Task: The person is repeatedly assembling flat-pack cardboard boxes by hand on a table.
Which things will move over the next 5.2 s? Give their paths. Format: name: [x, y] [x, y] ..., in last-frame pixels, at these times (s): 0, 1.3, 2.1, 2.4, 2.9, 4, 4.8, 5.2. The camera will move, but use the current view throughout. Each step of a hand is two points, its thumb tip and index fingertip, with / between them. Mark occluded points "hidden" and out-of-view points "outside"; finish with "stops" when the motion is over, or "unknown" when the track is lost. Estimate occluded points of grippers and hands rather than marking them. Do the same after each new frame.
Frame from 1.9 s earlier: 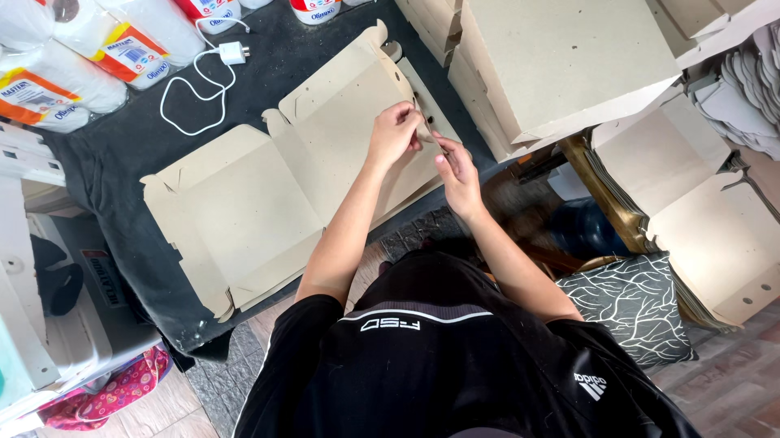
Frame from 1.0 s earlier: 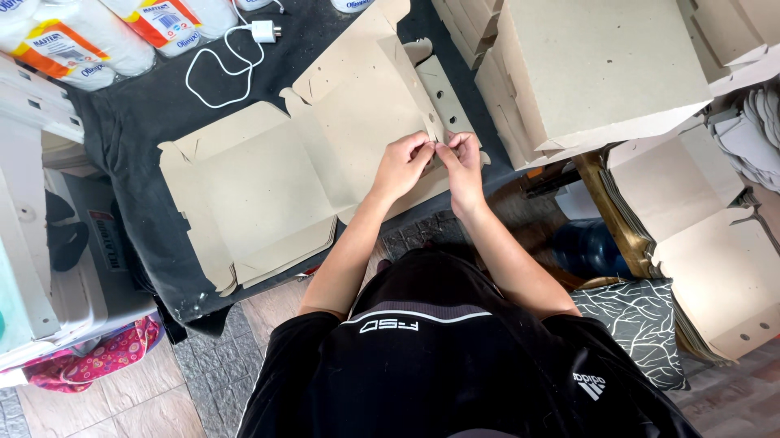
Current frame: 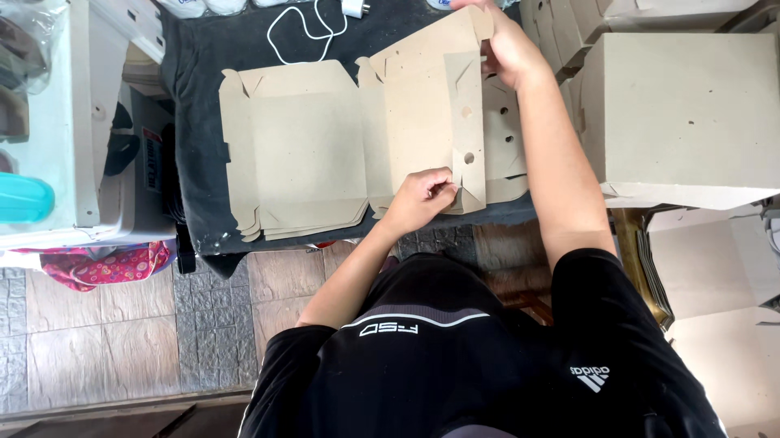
brown cardboard pizza box: [362, 131] [357, 135] [358, 125] [360, 126] [356, 125] [366, 137] [380, 142] [375, 145]
left hand: [452, 187]/[440, 199] [427, 195]/[427, 184] [397, 106]/[402, 110] [413, 114]/[411, 107] [414, 112]/[419, 110] [433, 182]/[443, 168] [431, 209]/[441, 203] [430, 206]/[437, 201]
right hand: [472, 9]/[453, 12] [486, 21]/[486, 7] [416, 175]/[441, 157] [422, 161]/[434, 148] [410, 156]/[423, 152] [538, 43]/[541, 39] [377, 85]/[367, 96] [370, 100]/[371, 107]

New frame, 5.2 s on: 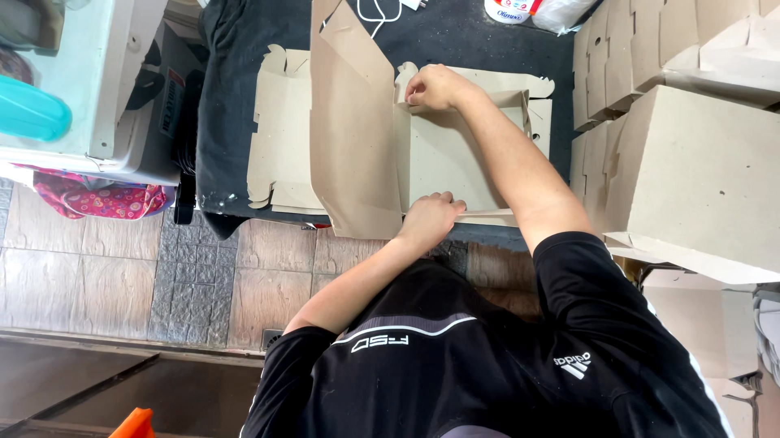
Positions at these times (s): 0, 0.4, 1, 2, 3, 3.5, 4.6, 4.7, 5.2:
brown cardboard pizza box: [405, 144] [411, 142] [406, 146] [403, 148] [391, 157] [403, 163] [435, 140] [440, 138] [472, 145]
left hand: [444, 216]/[452, 213] [439, 216]/[450, 217] [435, 219]/[448, 218] [393, 175]/[376, 151] [257, 111]/[253, 79] [286, 91]/[302, 100] [414, 182]/[406, 105] [421, 186]/[435, 123] [483, 159]/[476, 162]
right hand: [411, 98]/[410, 105] [435, 95]/[417, 107] [426, 111]/[422, 106] [368, 77]/[351, 74] [374, 90]/[361, 90] [376, 92]/[357, 94] [438, 66]/[456, 18] [437, 89]/[439, 54] [449, 200]/[450, 163]

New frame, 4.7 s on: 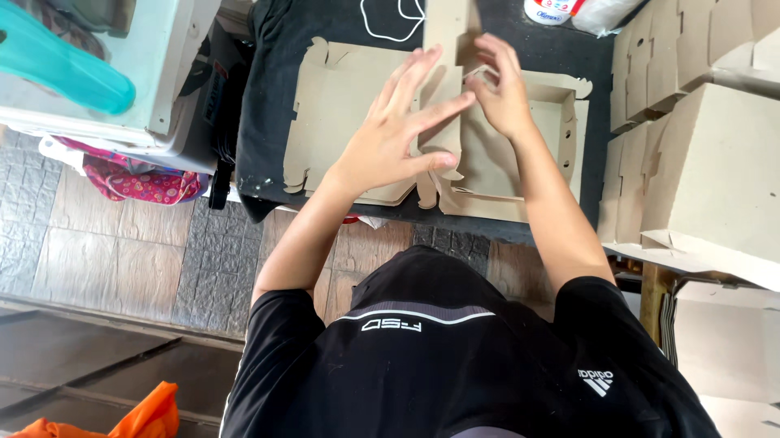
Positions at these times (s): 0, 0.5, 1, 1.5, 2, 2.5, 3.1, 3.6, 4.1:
brown cardboard pizza box: [473, 122] [506, 125] [514, 127] [512, 125] [495, 115] [483, 114] [492, 105] [478, 88] [479, 86]
left hand: [455, 161]/[472, 101] [519, 134]/[510, 141] [529, 126]/[524, 131] [507, 141]/[502, 156] [468, 138]/[489, 145] [435, 122]/[429, 83] [444, 137]/[433, 81] [449, 146]/[436, 86] [459, 147]/[453, 113]
right hand: [471, 78]/[475, 43] [480, 181]/[482, 146] [504, 164]/[501, 170] [499, 158]/[494, 163] [473, 149]/[469, 136] [571, 159]/[582, 154] [535, 148]/[557, 124] [464, 156]/[482, 113] [492, 147]/[504, 105]

